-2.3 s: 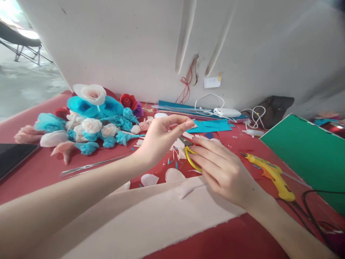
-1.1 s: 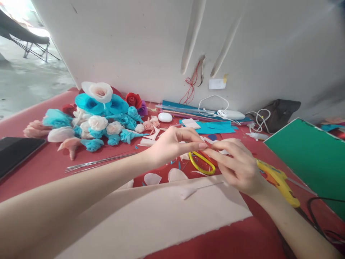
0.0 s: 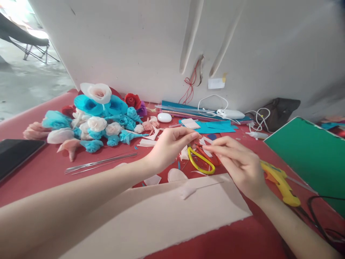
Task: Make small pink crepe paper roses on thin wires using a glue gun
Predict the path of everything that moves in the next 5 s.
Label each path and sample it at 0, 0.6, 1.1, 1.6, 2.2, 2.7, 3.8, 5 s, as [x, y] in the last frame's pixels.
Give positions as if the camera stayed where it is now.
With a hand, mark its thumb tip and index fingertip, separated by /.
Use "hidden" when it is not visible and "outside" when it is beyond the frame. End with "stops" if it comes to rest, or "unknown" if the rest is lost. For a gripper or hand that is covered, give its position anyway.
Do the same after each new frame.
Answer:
small pink paper rose on wire: [187, 193] [187, 193] [191, 191] [202, 137] [197, 139] [206, 133] [226, 174] [217, 153]
left hand: [200, 133]/[201, 143] [197, 131]/[194, 141] [196, 137]/[186, 144] [187, 153]/[184, 155] [181, 142]/[178, 144] [196, 138]/[206, 132] [229, 171]/[239, 169] [225, 169]/[234, 148]
right hand: [220, 152]/[203, 147] [209, 155]/[197, 150] [208, 183]/[208, 193] [212, 152]/[209, 158] [207, 154]/[204, 159] [209, 150]/[206, 155] [213, 164]/[201, 169] [215, 159]/[203, 156]

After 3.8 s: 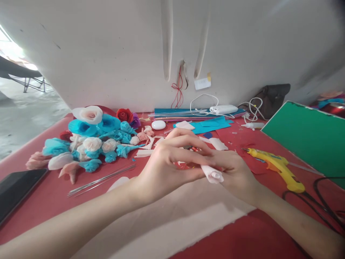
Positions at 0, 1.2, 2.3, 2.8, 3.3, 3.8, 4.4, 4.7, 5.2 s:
small pink paper rose on wire: [213, 175] [203, 155] [198, 192] [198, 195] [202, 184] [195, 177] [193, 183] [202, 189] [201, 170]
pink crepe paper petal: [152, 189] [152, 189] [152, 189] [152, 190] [150, 191] [152, 191] [154, 183] [194, 169] [198, 174]
left hand: [214, 172]/[222, 169] [211, 170]/[217, 148] [191, 195]/[196, 171] [149, 186]/[158, 183] [147, 193]/[157, 192] [152, 189]/[150, 192] [151, 180]/[152, 184] [189, 161]/[200, 165] [198, 161]/[221, 165]
right hand: [201, 166]/[190, 174] [201, 162]/[190, 161] [194, 188]/[184, 186] [193, 194]/[180, 185] [195, 183]/[183, 177] [192, 181]/[183, 179] [190, 183]/[182, 185] [198, 189]/[192, 190] [201, 182]/[200, 185]

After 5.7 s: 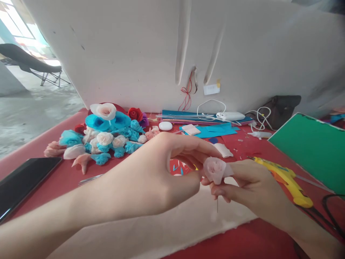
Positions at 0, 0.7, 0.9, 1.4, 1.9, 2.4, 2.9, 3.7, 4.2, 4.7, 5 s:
small pink paper rose on wire: [215, 169] [208, 171] [207, 173] [206, 174] [209, 169] [213, 164] [210, 162] [208, 166] [206, 180] [209, 188] [218, 199]
pink crepe paper petal: [218, 175] [215, 176] [216, 177] [216, 178] [216, 168] [226, 167] [223, 165] [219, 170] [215, 182] [218, 190] hidden
left hand: [198, 175]/[238, 164] [216, 187]/[229, 167] [212, 188]/[226, 166] [212, 186]/[223, 167] [212, 153]/[222, 148] [220, 188]/[228, 146] [215, 182]/[227, 150] [212, 183]/[230, 153] [214, 191]/[220, 188] [206, 182]/[223, 193] [213, 195]/[224, 200]
right hand: [206, 190]/[211, 193] [208, 198]/[214, 205] [210, 202]/[214, 209] [213, 200]/[214, 208] [209, 180]/[222, 209] [220, 185]/[213, 201] [218, 186]/[206, 196] [214, 190]/[210, 202] [216, 189]/[214, 208] [216, 194]/[216, 213] [220, 206]/[220, 227]

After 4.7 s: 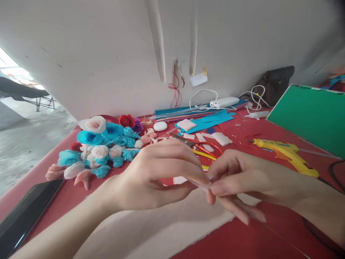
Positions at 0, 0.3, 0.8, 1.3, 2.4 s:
small pink paper rose on wire: [199, 184] [209, 194] [213, 208] [216, 202] [210, 192]
left hand: [196, 179]/[212, 188] [203, 191]/[213, 195] [207, 202]/[222, 211] [220, 183]/[216, 217] [197, 192]/[210, 197]
right hand: [208, 189]/[210, 208] [212, 201]/[215, 222] [222, 218]/[219, 227] [222, 201]/[210, 197] [212, 199]/[204, 197]

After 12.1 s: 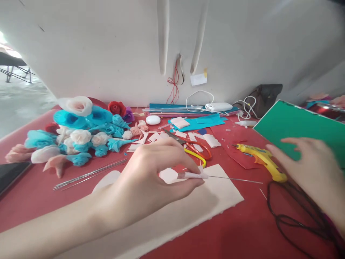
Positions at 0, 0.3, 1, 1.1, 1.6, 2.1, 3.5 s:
left hand: [197, 176]/[197, 176] [197, 175]/[197, 177] [196, 178]/[202, 178] [198, 180]/[203, 177] [197, 183]/[201, 182] [190, 176]/[202, 170] [196, 182]/[209, 170]

